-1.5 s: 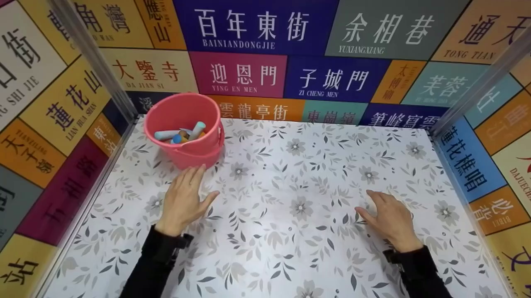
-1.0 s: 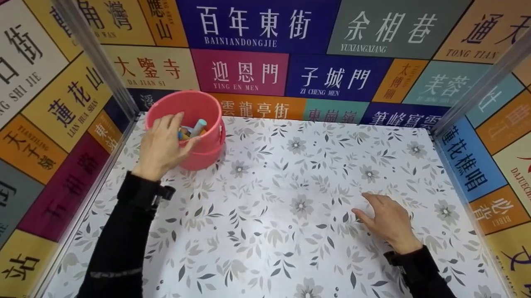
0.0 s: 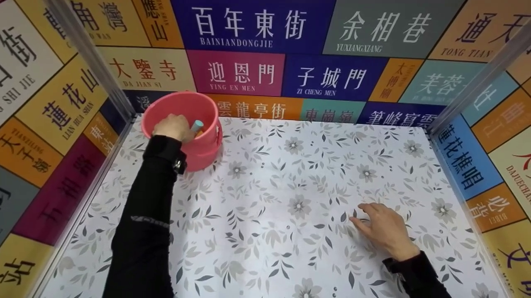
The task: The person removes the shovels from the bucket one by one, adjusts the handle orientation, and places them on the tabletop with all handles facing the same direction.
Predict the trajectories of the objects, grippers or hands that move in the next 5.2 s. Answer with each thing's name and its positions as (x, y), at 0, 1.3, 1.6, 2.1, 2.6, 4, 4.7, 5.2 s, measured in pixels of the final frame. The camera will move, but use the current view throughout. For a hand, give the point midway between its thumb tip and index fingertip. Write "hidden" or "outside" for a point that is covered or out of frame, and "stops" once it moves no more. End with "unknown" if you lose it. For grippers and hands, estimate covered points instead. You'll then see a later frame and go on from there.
left hand: (197, 124) (197, 122) (197, 120) (197, 120) (195, 119) (163, 115) (144, 118) (142, 120)

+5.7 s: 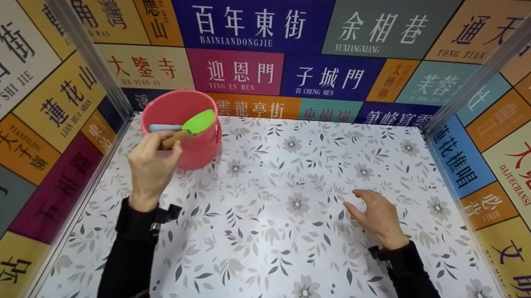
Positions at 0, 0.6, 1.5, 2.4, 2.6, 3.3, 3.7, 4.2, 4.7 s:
green trowel with wooden handle: (187, 132) (252, 156) (293, 182) (305, 180) (306, 183) (295, 203) (294, 204) (295, 201) (281, 186)
left hand: (180, 134) (250, 169) (292, 200) (283, 176) (280, 173) (292, 178) (291, 181) (288, 180) (272, 174)
right hand: (354, 195) (326, 173) (311, 165) (324, 159) (323, 160) (303, 176) (301, 178) (306, 173) (301, 192)

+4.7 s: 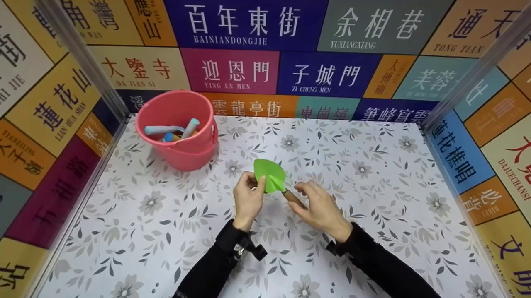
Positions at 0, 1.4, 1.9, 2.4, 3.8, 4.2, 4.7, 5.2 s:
green trowel with wooden handle: (278, 185) (283, 187) (316, 177) (374, 176) (400, 189) stops
left hand: (269, 174) (272, 175) (274, 185) (247, 202) (228, 204) (227, 205) (228, 204) (231, 201)
right hand: (298, 191) (296, 189) (327, 179) (382, 181) (407, 196) (407, 194) (402, 184) (362, 193)

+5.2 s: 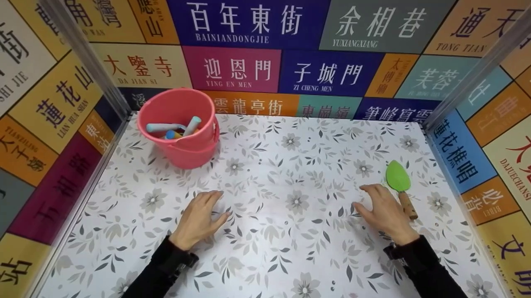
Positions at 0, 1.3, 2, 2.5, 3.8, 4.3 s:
light blue trowel: (169, 127) (169, 127) (169, 127) (183, 122) stops
left hand: (232, 199) (198, 123) (175, 110) (174, 120) (175, 121) (178, 122)
right hand: (363, 192) (345, 203) (346, 205) (346, 205) (350, 208) (351, 206)

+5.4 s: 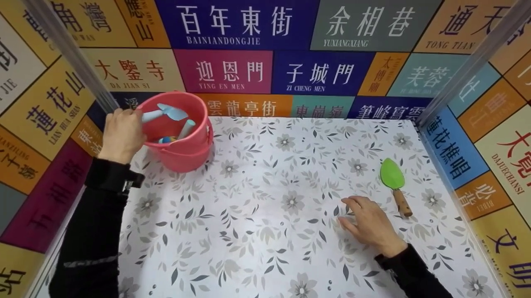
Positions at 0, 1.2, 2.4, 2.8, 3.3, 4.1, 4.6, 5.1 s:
light blue trowel: (162, 113) (235, 176) (270, 171) (288, 176) (293, 181) (294, 182) (300, 182) (325, 181)
left hand: (145, 121) (228, 191) (270, 191) (286, 195) (293, 198) (295, 199) (293, 197) (266, 195)
right hand: (346, 205) (341, 204) (324, 188) (305, 182) (297, 181) (296, 181) (303, 178) (326, 181)

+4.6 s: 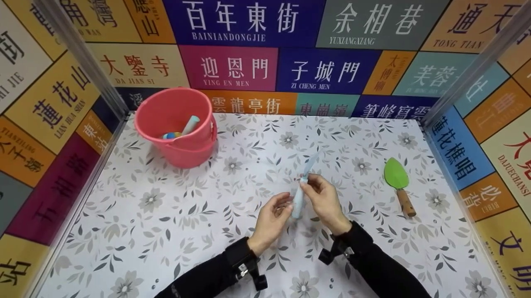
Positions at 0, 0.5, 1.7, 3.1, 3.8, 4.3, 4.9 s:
light blue trowel: (304, 180) (329, 179) (385, 173) (364, 183) stops
left hand: (296, 195) (269, 192) (209, 193) (210, 197) stops
right hand: (307, 176) (330, 180) (388, 171) (368, 181) (368, 183) (368, 180) (369, 176)

